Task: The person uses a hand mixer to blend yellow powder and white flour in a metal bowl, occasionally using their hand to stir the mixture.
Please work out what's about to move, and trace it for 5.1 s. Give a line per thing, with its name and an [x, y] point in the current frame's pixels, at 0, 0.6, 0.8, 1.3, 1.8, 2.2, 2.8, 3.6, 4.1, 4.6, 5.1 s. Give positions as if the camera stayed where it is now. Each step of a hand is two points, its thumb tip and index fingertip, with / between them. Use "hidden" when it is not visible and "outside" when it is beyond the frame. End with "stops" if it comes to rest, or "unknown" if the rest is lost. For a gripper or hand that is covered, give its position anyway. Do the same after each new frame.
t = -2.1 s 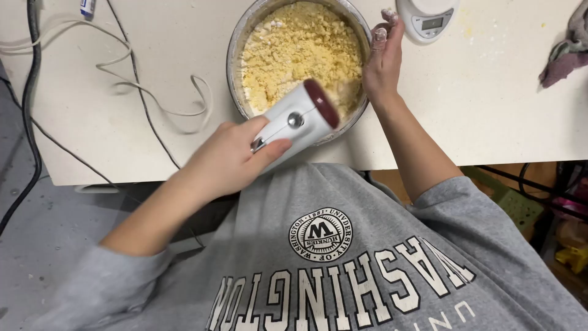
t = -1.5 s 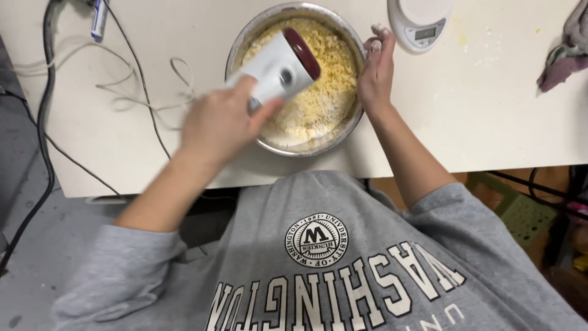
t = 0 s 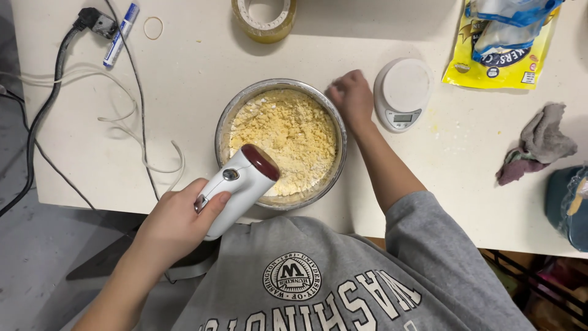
white hand mixer with maroon front: [234, 188] [232, 192] [232, 196] [226, 198] [219, 190] [203, 204] [224, 211] [261, 170] [256, 211] [241, 179] [276, 193]
left hand: [229, 194]/[212, 203] [221, 193]/[211, 193] [221, 198]/[207, 200] [215, 202]/[203, 204] [208, 182]/[199, 184] [203, 188]/[187, 205] [219, 190]/[206, 213] [255, 195]/[239, 183] [257, 202]/[247, 208] [238, 170]/[225, 173] [276, 170]/[263, 194]
right hand: [330, 89]/[334, 89] [343, 137]/[347, 129] [359, 103]/[363, 97] [353, 96]/[357, 93] [330, 157]/[332, 155] [332, 143]/[362, 125] [334, 143]/[360, 126] [334, 144]/[362, 127] stops

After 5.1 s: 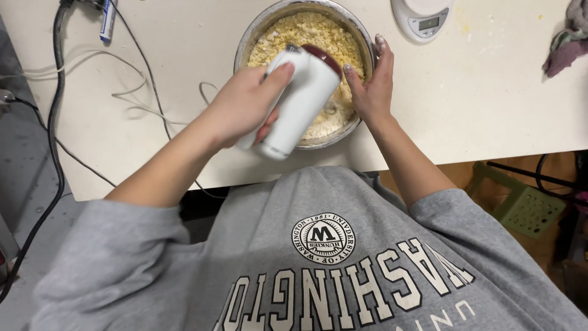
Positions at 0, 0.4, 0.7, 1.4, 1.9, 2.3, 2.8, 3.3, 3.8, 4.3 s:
white hand mixer with maroon front: [294, 99] [287, 112] [249, 130] [301, 152] [316, 82] [279, 142] [274, 142] [267, 146] [308, 85] [237, 103]
left hand: [289, 68]/[281, 106] [281, 88]/[283, 119] [250, 128]/[238, 134] [295, 156]/[300, 169] [303, 62]/[307, 87] [270, 136]/[279, 152] [274, 146]/[267, 165] [261, 155]/[257, 173] [294, 68]/[296, 93] [231, 103]/[229, 120]

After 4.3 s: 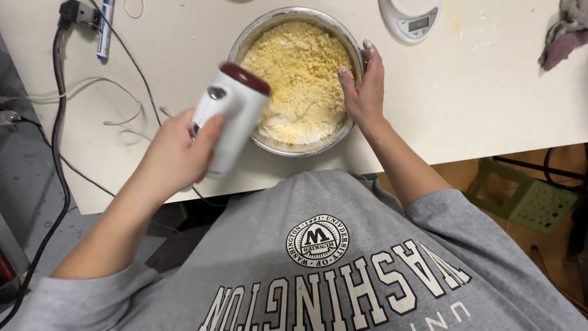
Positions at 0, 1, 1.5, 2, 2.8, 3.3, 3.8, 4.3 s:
white hand mixer with maroon front: [227, 118] [228, 138] [261, 75] [223, 123] [221, 127] [224, 119] [233, 106] [262, 133]
left hand: [221, 119]/[221, 134] [218, 132]/[221, 155] [244, 62]/[233, 81] [215, 121]/[206, 135] [214, 124]/[210, 133] [219, 111]/[208, 128] [226, 93]/[222, 108] [261, 146]/[261, 136]
right hand: [342, 71]/[370, 45] [343, 68]/[367, 46] [347, 66]/[370, 45] [300, 82]/[301, 78] [293, 76]/[297, 79] [306, 78]/[314, 89] [316, 80]/[318, 70] [333, 72]/[337, 55]

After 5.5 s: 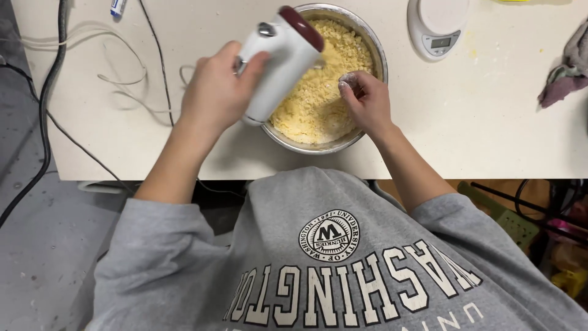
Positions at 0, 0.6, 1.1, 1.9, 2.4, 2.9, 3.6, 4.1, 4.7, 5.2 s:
white hand mixer with maroon front: [277, 64] [226, 99] [233, 97] [225, 73] [228, 85] [235, 96] [243, 107] [241, 108] [241, 103] [232, 94]
left hand: [265, 54]/[246, 64] [216, 68]/[189, 85] [231, 64]/[212, 87] [210, 47]/[190, 72] [219, 59]/[191, 75] [231, 72]/[197, 88] [243, 90]/[217, 102] [240, 90]/[214, 101] [238, 78]/[217, 92] [228, 70]/[205, 85]
right hand: [342, 86]/[344, 84] [340, 88]/[344, 79] [339, 88]/[343, 78] [338, 88]/[342, 78] [336, 90]/[341, 80] [336, 89]/[341, 79] [318, 106]/[317, 102] [295, 108]/[299, 107] [320, 82]/[326, 88] [315, 82]/[317, 78]

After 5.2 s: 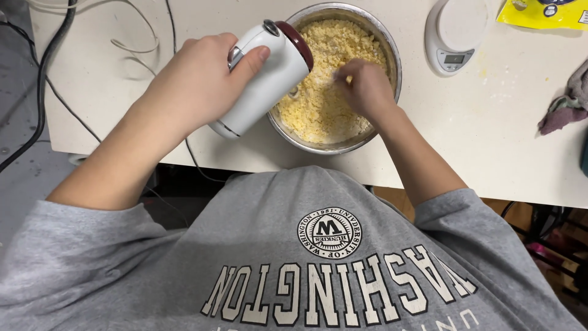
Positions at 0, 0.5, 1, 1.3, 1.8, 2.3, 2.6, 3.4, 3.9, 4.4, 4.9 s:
white hand mixer with maroon front: [262, 77] [311, 62] [273, 68] [262, 86] [267, 85] [266, 84] [264, 93] [267, 88] [267, 88] [264, 88] [275, 86]
left hand: [264, 51]/[234, 64] [313, 49]/[286, 57] [275, 56]/[247, 68] [262, 69]/[239, 81] [266, 66]/[244, 80] [267, 64]/[242, 79] [267, 72]/[247, 85] [266, 65]/[243, 80] [268, 66]/[246, 82] [262, 66]/[242, 83] [280, 63]/[255, 76]
right hand: [336, 80]/[338, 77] [359, 92]/[358, 86] [348, 93]/[350, 90] [366, 115]/[366, 109] [363, 109]/[370, 111] [368, 94]/[366, 82] [377, 79]/[377, 72] [361, 88]/[368, 89] [374, 65]/[380, 66] [369, 83]/[372, 89] [379, 66]/[376, 61]

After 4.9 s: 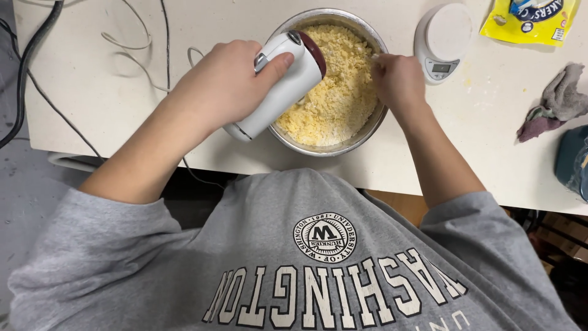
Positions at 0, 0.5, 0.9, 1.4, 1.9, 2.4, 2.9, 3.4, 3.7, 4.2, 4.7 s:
white hand mixer with maroon front: [279, 83] [276, 85] [275, 85] [283, 71] [325, 107] [337, 73] [294, 121] [356, 76] [344, 117] [273, 96] [347, 37]
left hand: [286, 59]/[258, 73] [286, 61]/[257, 75] [283, 60]/[254, 76] [286, 48]/[258, 67] [326, 93]/[318, 106] [342, 68]/[330, 77] [292, 111]/[283, 115] [358, 71]/[342, 81] [348, 113]/[340, 135] [268, 81]/[242, 90] outside/[326, 4]
right hand: [376, 66]/[372, 62] [367, 63]/[366, 63] [365, 66]/[364, 76] [379, 75]/[373, 80] [392, 68]/[379, 83] [394, 63]/[381, 78] [396, 66]/[384, 79] [400, 67]/[387, 82] [403, 67]/[387, 82] [406, 67]/[388, 80] [407, 70]/[389, 82]

